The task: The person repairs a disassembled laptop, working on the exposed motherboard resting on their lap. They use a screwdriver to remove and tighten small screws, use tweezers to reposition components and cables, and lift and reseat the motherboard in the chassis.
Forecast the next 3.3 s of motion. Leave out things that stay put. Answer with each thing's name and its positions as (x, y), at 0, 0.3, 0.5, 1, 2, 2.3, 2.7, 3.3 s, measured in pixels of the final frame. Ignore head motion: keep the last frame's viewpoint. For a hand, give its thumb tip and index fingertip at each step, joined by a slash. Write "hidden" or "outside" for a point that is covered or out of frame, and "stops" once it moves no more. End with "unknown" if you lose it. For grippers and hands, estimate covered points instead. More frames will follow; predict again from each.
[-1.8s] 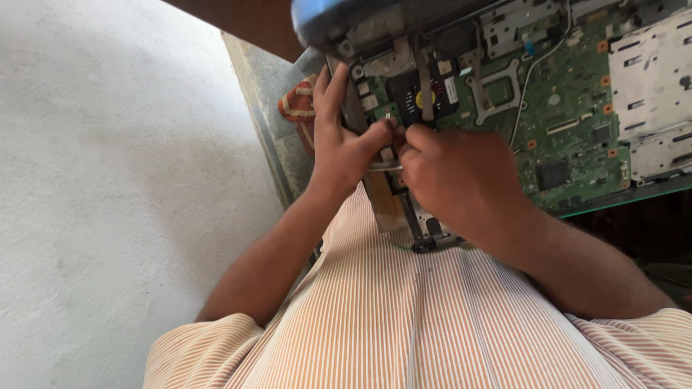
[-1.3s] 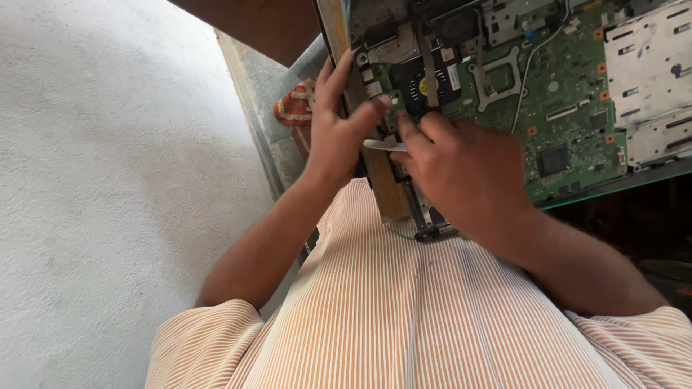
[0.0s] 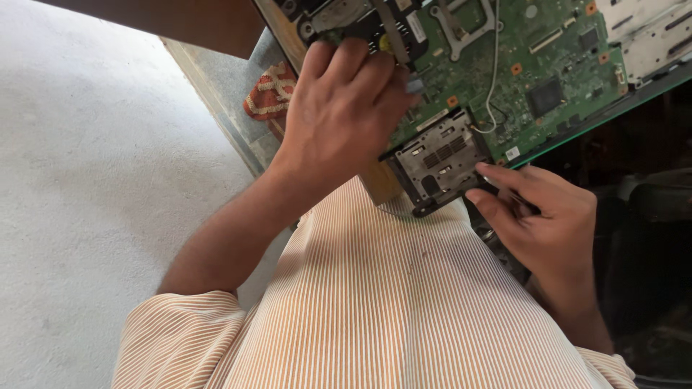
metal tweezers: (508, 194) (524, 195) (531, 193) (560, 197) (558, 198) (559, 198) (563, 199) (571, 166)
left hand: (398, 109)/(397, 88) (404, 60)/(399, 55) (409, 50)/(400, 51) (414, 46)/(400, 60) (425, 89)/(445, 73) (420, 90)/(444, 72) (423, 87)/(446, 71) (432, 99)/(435, 84)
right hand: (472, 193)/(487, 164) (487, 195)/(501, 164) (495, 197)/(507, 167) (528, 203)/(539, 173) (527, 209)/(532, 182) (529, 207)/(533, 182) (537, 208)/(540, 177) (538, 165)/(547, 135)

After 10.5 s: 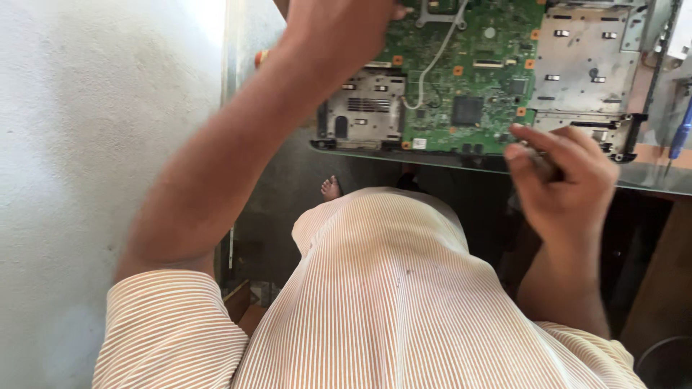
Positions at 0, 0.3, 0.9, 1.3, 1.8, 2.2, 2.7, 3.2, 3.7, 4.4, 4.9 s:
metal tweezers: (541, 160) (533, 99) outside outside (428, 6) (465, 12) (519, 20) (509, 61) (496, 65) (487, 58) (486, 62)
right hand: (510, 143)/(522, 128) (494, 95)/(505, 93) (437, 7)/outside (421, 1)/outside outside outside outside/(523, 1) (475, 44)/(508, 44) (459, 51)/(500, 53) (448, 46)/(489, 45) (449, 48)/(486, 50)

